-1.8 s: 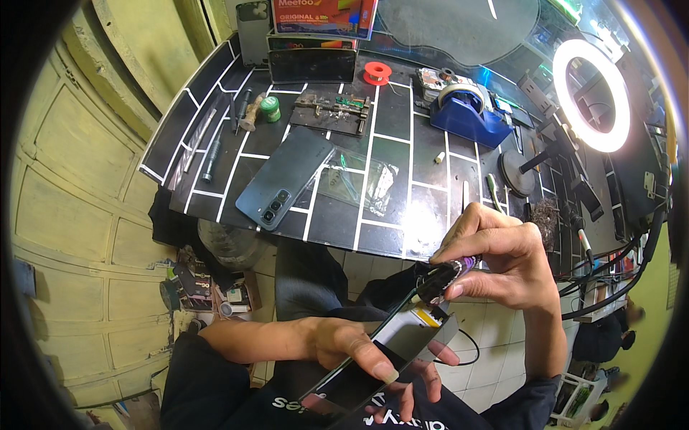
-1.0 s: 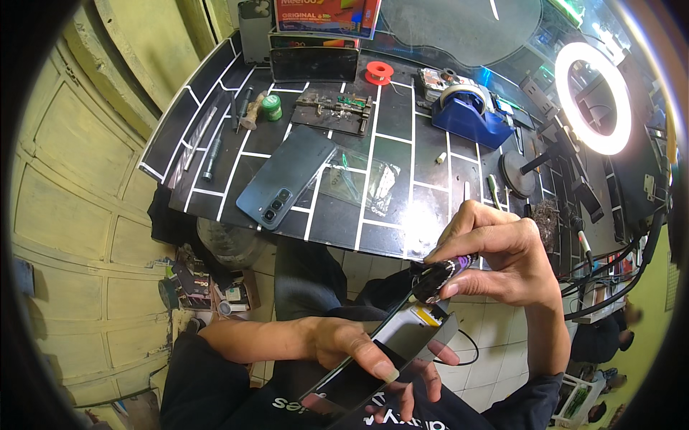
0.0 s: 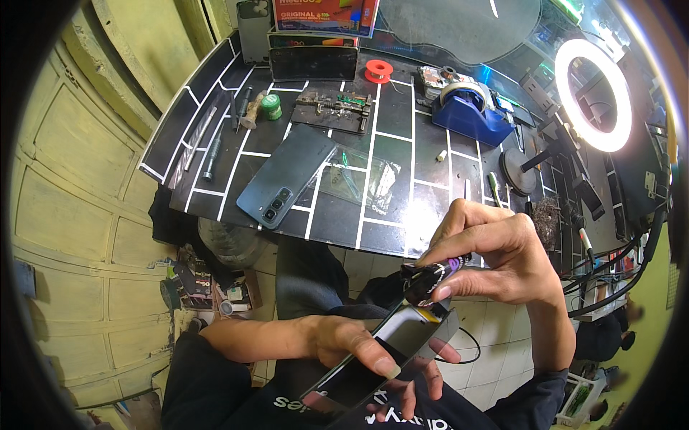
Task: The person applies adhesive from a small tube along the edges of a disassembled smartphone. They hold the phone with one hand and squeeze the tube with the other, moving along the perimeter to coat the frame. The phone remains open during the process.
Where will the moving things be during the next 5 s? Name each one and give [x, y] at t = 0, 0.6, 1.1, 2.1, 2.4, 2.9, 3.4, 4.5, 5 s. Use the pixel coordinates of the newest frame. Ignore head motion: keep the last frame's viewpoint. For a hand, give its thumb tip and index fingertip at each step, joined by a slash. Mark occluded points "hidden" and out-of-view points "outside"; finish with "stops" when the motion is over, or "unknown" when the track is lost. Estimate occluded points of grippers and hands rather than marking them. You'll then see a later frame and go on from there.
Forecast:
black adhesive tube with white nozzle: [427, 279] [424, 284] [417, 291] [407, 299] [402, 302] [393, 307] [385, 316] [460, 284] [488, 304]
left hand: [386, 370]/[460, 357] [389, 370]/[460, 358] [390, 370]/[459, 357] [388, 368]/[458, 358] [390, 370]/[459, 358] [386, 373]/[457, 359] [383, 375]/[454, 359] [380, 369]/[453, 362] [412, 327]/[459, 360]
right hand: [435, 303]/[424, 263] [434, 307]/[420, 268] [429, 312]/[412, 276] [421, 315]/[399, 283] [414, 322]/[394, 287] [407, 324]/[384, 294] [399, 337]/[372, 305] [478, 290]/[449, 255] [507, 311]/[474, 277]

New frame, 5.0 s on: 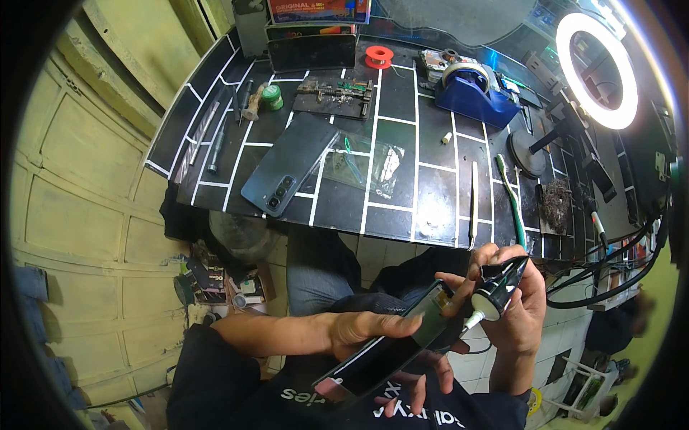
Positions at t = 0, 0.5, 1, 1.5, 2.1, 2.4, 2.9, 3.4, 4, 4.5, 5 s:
opened smartphone with lifted black screen: [394, 348] [393, 352] [392, 360] [397, 347] [407, 232] [399, 208] [400, 196] [400, 202] stops
black adhesive tube with white nozzle: [495, 289] [505, 318] [496, 346] [502, 328] [494, 216] [482, 201] [475, 189] [471, 192] [468, 193] [473, 191] [475, 190]
left hand: [417, 313]/[467, 349] [409, 334]/[444, 380] [393, 359]/[429, 394] [397, 288]/[434, 334] [333, 166]/[386, 197] [306, 154]/[347, 164] [319, 171]/[332, 152] [329, 175]/[341, 162] [349, 184]/[354, 176] stops
right hand: [515, 296]/[482, 260] [520, 326]/[496, 292] [511, 348]/[488, 320] [516, 334]/[491, 308] [510, 222]/[491, 202] [495, 205]/[479, 187] [490, 194]/[474, 176] [484, 196]/[471, 181] [477, 196]/[467, 181] [486, 194]/[471, 174] [491, 189]/[474, 175]

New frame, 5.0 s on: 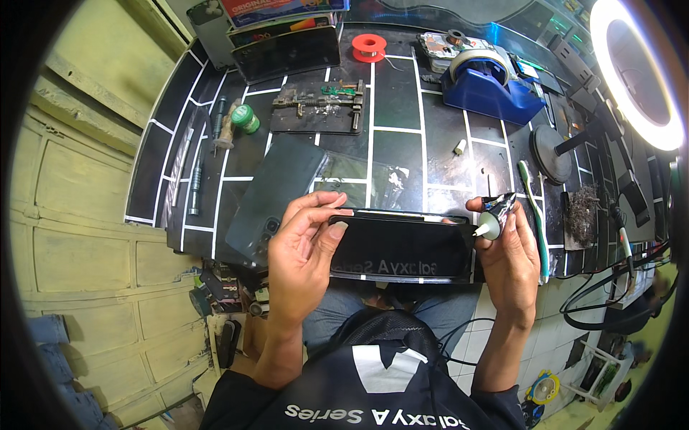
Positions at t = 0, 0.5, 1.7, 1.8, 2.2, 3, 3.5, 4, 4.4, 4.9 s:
opened smartphone with lifted black screen: [402, 245] [407, 244] [403, 235] [403, 235] [402, 231] [400, 229] [399, 230] stops
black adhesive tube with white nozzle: [494, 217] [500, 212] [457, 205] [455, 206] [453, 211] [446, 210] [444, 209] [439, 208] [436, 208] [427, 206]
left hand: [342, 225]/[345, 212] [343, 227]/[346, 213] [339, 240]/[343, 228] [340, 243]/[342, 230] stops
right hand: [513, 217]/[493, 198] [520, 212]/[498, 192] [457, 221]/[459, 194] [456, 222]/[458, 194] [455, 233]/[459, 200] [450, 227]/[449, 197] [449, 224]/[446, 197] [444, 225]/[442, 196] [440, 225]/[440, 197] [433, 223]/[433, 195]

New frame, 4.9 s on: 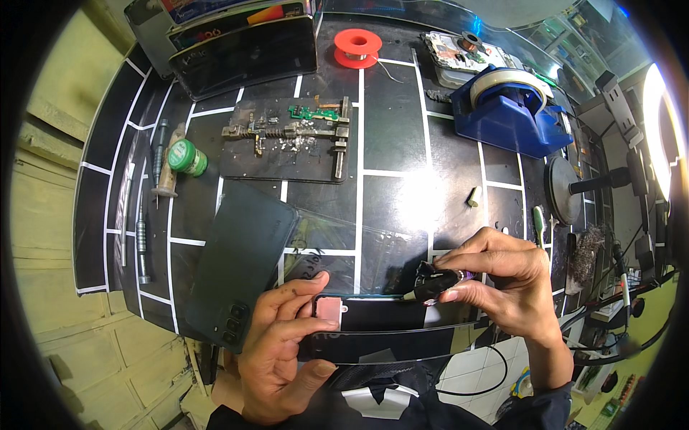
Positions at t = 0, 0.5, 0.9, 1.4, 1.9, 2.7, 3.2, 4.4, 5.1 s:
black adhesive tube with white nozzle: [434, 283] [425, 282] [420, 284] [411, 283] [445, 256] [442, 275] [501, 202] [534, 203] [528, 332]
left hand: [342, 369]/[332, 322] [342, 372]/[333, 323] [343, 373]/[333, 323] [345, 372]/[334, 324] [345, 372]/[334, 323] [343, 373]/[333, 323] [341, 368]/[329, 324] [331, 364]/[321, 323] [311, 353]/[313, 314]
right hand: [440, 305]/[442, 269] [434, 305]/[433, 267] [428, 309]/[426, 269] [424, 297]/[415, 268] [451, 269]/[446, 235] [445, 287]/[438, 245] [514, 206]/[509, 167] [519, 222]/[533, 176] [528, 337]/[540, 307]

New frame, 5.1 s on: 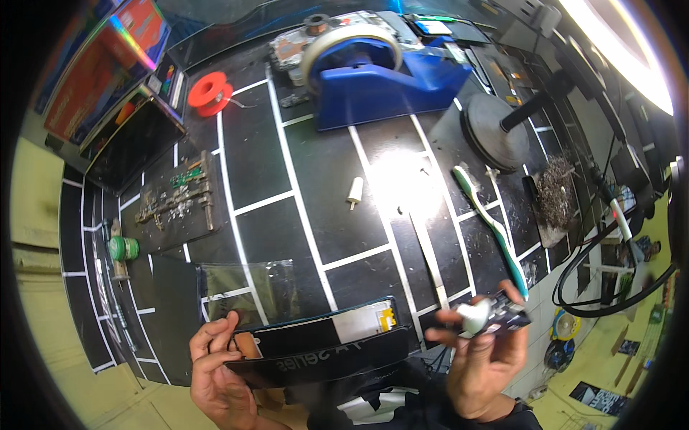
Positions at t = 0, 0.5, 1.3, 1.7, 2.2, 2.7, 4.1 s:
black adhesive tube with white nozzle: [492, 316] [451, 321] [470, 262] [428, 342] [423, 337] [423, 337] [418, 345]
curved metal tweezers: [430, 260] [439, 274] [446, 251] stops
left hand: [234, 383]/[235, 349] [224, 387]/[222, 343] [223, 392]/[223, 349] [219, 394]/[225, 355] [214, 385]/[222, 360] [215, 380]/[226, 366] [225, 399]/[222, 354]
right hand: [485, 328]/[507, 278] [430, 328]/[460, 290] [445, 286]/[482, 227] [419, 354]/[453, 334] [414, 350]/[445, 331] [416, 348]/[444, 331] [422, 349]/[441, 335]

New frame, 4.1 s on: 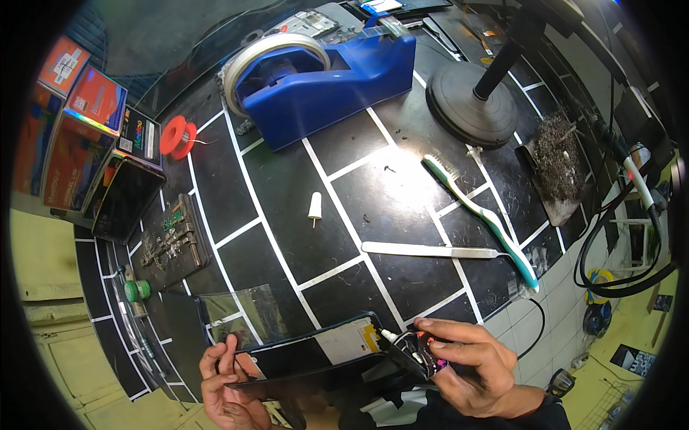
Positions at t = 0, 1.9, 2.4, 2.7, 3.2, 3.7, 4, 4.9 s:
black adhesive tube with white nozzle: [413, 354] [411, 364] [409, 357] [410, 358] [414, 361] [415, 365] [416, 368] [419, 375]
left hand: [233, 412]/[230, 372] [215, 402]/[224, 367] [214, 403]/[223, 367] [214, 403]/[224, 366] [221, 406]/[229, 370] unknown
right hand: [420, 357]/[436, 342] [420, 362]/[430, 349] [421, 356]/[431, 344] [423, 360]/[432, 346] [423, 362]/[433, 349] [424, 365]/[434, 354] [421, 364]/[434, 354] [422, 372]/[438, 363]

